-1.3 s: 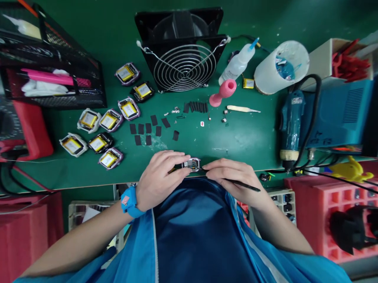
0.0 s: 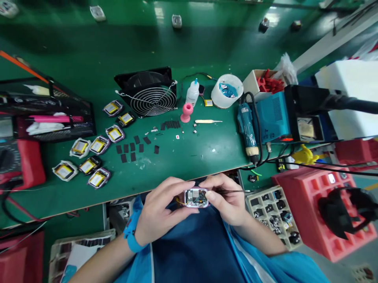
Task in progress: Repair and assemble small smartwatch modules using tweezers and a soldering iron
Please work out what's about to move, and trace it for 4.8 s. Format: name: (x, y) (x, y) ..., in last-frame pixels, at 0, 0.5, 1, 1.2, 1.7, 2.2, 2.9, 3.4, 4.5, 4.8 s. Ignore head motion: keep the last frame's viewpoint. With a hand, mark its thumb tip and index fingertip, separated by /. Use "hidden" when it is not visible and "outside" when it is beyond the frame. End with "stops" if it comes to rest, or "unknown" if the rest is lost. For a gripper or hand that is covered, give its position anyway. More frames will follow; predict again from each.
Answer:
purple smartwatch module: (197, 197) (198, 199) (198, 199) (197, 200) (196, 200) (195, 200) (196, 201) (192, 191) (191, 203) (192, 204)
black tweezers: (227, 192) (228, 192) (226, 189) (227, 189) (226, 187) (226, 187) (224, 186) (218, 182) (247, 230) (241, 230)
left hand: (199, 207)/(196, 185) (200, 209)/(198, 188) (200, 212)/(197, 188) (200, 212)/(196, 188) (200, 213)/(195, 189) (199, 213)/(195, 190) (201, 216)/(195, 192) (198, 208)/(185, 186) (179, 208)/(189, 185) (181, 210)/(189, 186)
right hand: (206, 194)/(201, 188) (208, 196)/(201, 190) (208, 194)/(201, 190) (208, 194)/(201, 190) (208, 193)/(200, 190) (208, 192)/(200, 190) (207, 191)/(199, 190) (201, 185)/(193, 178) (209, 217)/(205, 215) (209, 223)/(202, 222)

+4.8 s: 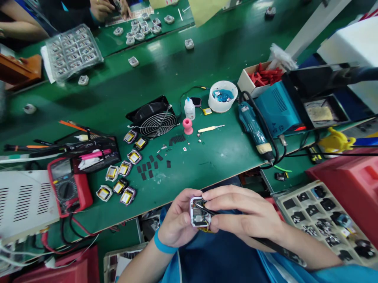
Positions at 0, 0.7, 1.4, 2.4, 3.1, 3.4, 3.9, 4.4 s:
purple smartwatch module: (200, 212) (198, 213) (200, 214) (201, 213) (200, 207) (199, 205) (199, 206) (177, 184)
black tweezers: (249, 235) (245, 232) (246, 231) (250, 223) (244, 224) (243, 224) (243, 219) (227, 170)
left hand: (190, 218)/(197, 195) (189, 218)/(196, 195) (191, 222)/(198, 197) (193, 220)/(199, 194) (191, 212)/(198, 189) (191, 209)/(199, 188) (191, 208)/(199, 188) (174, 182)/(175, 173)
right hand: (217, 230)/(209, 229) (218, 234)/(209, 230) (220, 233)/(212, 232) (227, 222)/(212, 220) (215, 219)/(206, 215) (214, 216)/(204, 214) (219, 212)/(208, 213) (212, 171)/(211, 177)

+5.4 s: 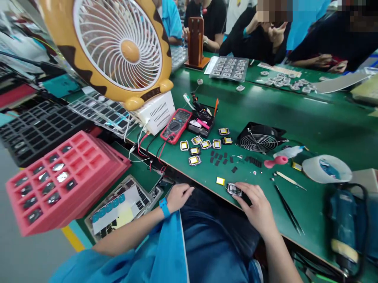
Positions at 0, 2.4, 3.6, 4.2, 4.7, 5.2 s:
red test probe lead: hidden (220, 221) (222, 175) (226, 179) (231, 186) (232, 186)
black test probe lead: hidden hidden (265, 205) (255, 197) (251, 195) (251, 194)
left hand: (194, 186)/(188, 194) (226, 225)/(228, 227) (230, 179)/(233, 177) (233, 184)/(237, 181) (238, 186)/(242, 187) (239, 188)/(243, 186)

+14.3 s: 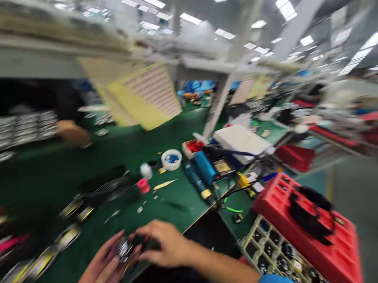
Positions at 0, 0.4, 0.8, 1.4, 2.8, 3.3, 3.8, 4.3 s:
purple smartwatch module: (125, 249) (118, 276) (124, 262) (128, 260) stops
right hand: (134, 267)/(132, 239) outside outside outside outside outside/(142, 279) outside outside

